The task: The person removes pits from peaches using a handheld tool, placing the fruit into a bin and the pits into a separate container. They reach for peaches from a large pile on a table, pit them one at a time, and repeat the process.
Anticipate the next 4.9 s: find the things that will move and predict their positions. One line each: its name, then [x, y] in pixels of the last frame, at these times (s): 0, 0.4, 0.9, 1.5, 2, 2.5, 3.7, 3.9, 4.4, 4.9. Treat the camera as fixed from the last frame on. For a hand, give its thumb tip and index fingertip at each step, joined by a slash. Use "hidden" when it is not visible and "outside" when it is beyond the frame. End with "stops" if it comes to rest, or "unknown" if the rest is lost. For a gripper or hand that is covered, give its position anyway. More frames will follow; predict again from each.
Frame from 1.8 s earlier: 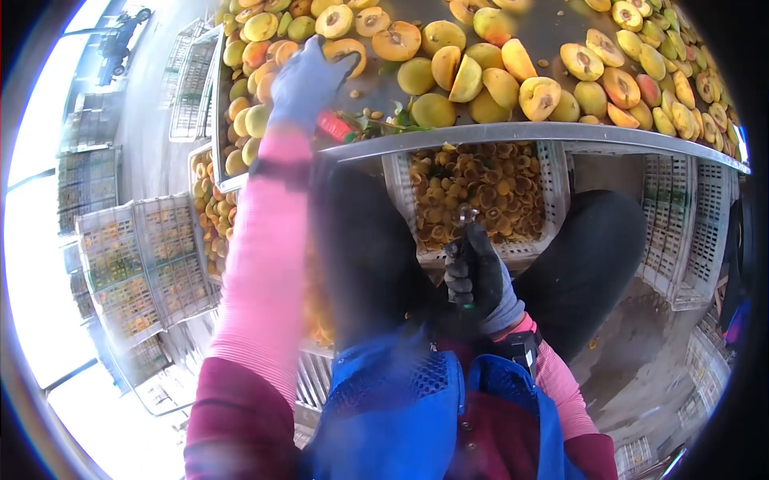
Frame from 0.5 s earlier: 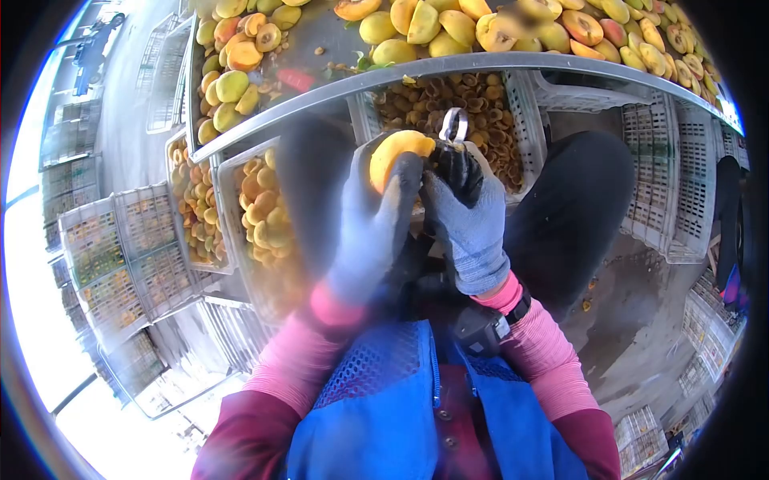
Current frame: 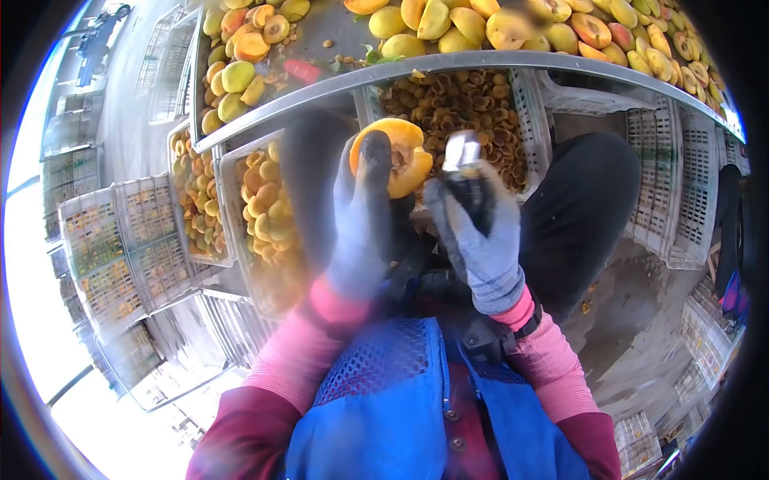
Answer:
metal loop pitting tool: [461, 156] [420, 183] [424, 193] [426, 205] [416, 211] [433, 167] [451, 128] [453, 124] [498, 85] [462, 110]
orange peach half: [392, 157] [405, 162] [415, 170] [417, 180] [408, 187] [374, 192] hidden hidden hidden hidden
red-blushed yellow peach half: hidden hidden hidden hidden hidden hidden hidden [393, 7] [454, 78] [410, 117]
small yellow peach half: [413, 11] [413, 11] hidden hidden hidden hidden [415, 28] [401, 26] [369, 23] [369, 23]
yellow-green peach half: [434, 19] [434, 19] [434, 19] hidden hidden hidden [435, 23] [393, 54] [394, 48] [394, 48]
round greenish peach half: [387, 22] [387, 22] [387, 22] hidden hidden hidden [386, 24] [337, 57] [321, 46] [321, 46]
round greenish peach half: [402, 48] [402, 48] [402, 48] [402, 48] [402, 48] [402, 48] [402, 48] [363, 52] [346, 61] [346, 61]
orange peach half with pit: [364, 4] hidden hidden hidden hidden hidden hidden [327, 2] [314, 11] [314, 11]
left hand: [368, 138]/[397, 134] [392, 154]/[408, 152] [412, 158]/[416, 152] [422, 168]/[433, 155] [411, 169]/[420, 163] [367, 185]/[366, 165] outside [401, 15]/outside [452, 117]/[435, 17] [419, 125]/[372, 74]
right hand: [434, 196]/[448, 184] [421, 208]/[440, 197] [425, 226]/[421, 205] [443, 202]/[433, 241] [435, 205]/[430, 250] [436, 198]/[415, 199] [448, 150]/[440, 148] [453, 144]/[444, 147] [500, 109]/[469, 129] [446, 156]/[433, 143]

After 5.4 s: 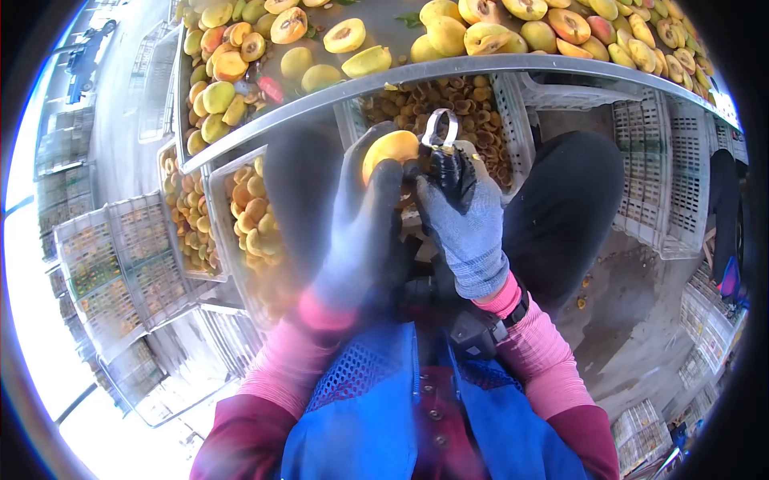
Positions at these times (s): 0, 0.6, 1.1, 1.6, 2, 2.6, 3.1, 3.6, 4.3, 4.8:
metal loop pitting tool: [441, 132] [416, 205] [398, 202] [406, 199] [407, 199] [411, 196] [408, 196] [409, 202] [405, 220] [416, 202]
red-blushed yellow peach half: [390, 157] [396, 169] [390, 177] [391, 176] [391, 176] [401, 175] [393, 183] [398, 188] [410, 192] [259, 225]
left hand: [383, 157]/[397, 140] [397, 182]/[379, 151] [376, 171]/[378, 156] [391, 182]/[385, 156] [389, 165]/[398, 160] [397, 167]/[404, 160] [398, 181]/[393, 172] [403, 185]/[401, 177] [394, 180]/[411, 183] [234, 220]/[245, 206]
right hand: [416, 181]/[430, 161] [399, 231]/[414, 206] [398, 231]/[418, 214] [405, 220]/[415, 197] [410, 218]/[400, 210] [411, 217]/[397, 218] [418, 201]/[403, 242] [421, 208]/[408, 247] [421, 211]/[411, 255] [430, 203]/[412, 237]

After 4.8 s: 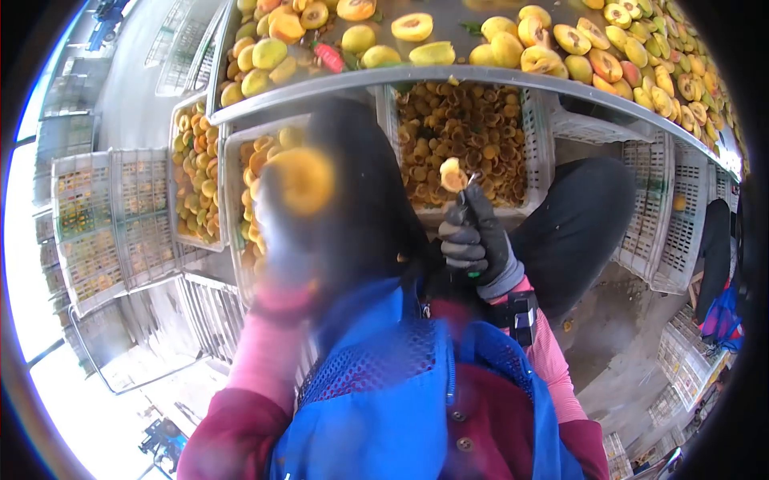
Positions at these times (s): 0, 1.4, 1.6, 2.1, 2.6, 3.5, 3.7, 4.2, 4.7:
metal loop pitting tool: [465, 186] [452, 164] [448, 182] [494, 166] [462, 150] [481, 114] [465, 130] [465, 158] [448, 171]
small yellow peach half: [412, 26] [447, 145] [447, 157] [427, 183] hidden hidden hidden hidden hidden
yellow-green peach half: [431, 54] [431, 54] [431, 54] [431, 54] [431, 54] [444, 160] [431, 139] [432, 154] [442, 150]
peach pit with flesh: hidden [452, 147] [460, 152] [479, 163] hidden hidden hidden hidden hidden
left hand: [276, 169]/[287, 160] [439, 118]/[446, 116] [442, 135]/[451, 131] [418, 180]/[418, 149] [395, 50]/[377, 44] [453, 133]/[456, 122] [432, 127]/[429, 124] [437, 142]/[424, 123] [432, 145]/[434, 132]
right hand: [475, 190]/[458, 216] [457, 191]/[465, 164] [441, 215]/[446, 190] [498, 174]/[485, 211] [476, 158]/[457, 188] [473, 142]/[465, 137] [450, 164]/[452, 155] [458, 197]/[464, 174] [450, 205]/[459, 172]

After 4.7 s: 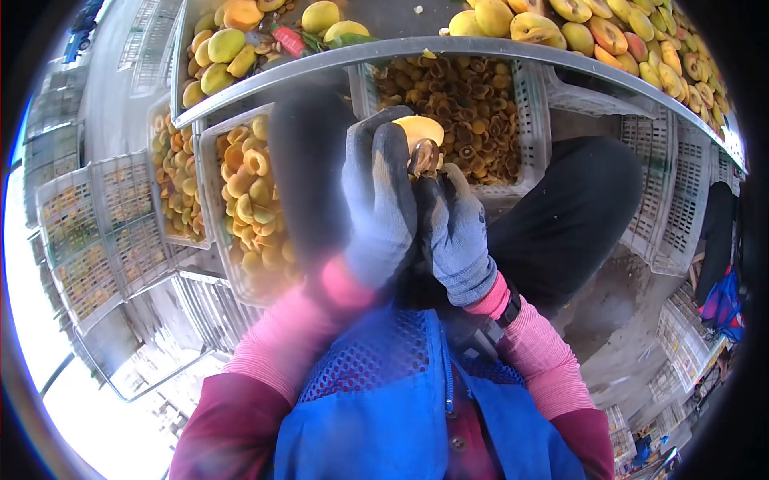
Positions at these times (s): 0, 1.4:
metal loop pitting tool: [424, 166] [441, 164]
left hand: [400, 139]/[403, 122] [427, 135]/[428, 125]

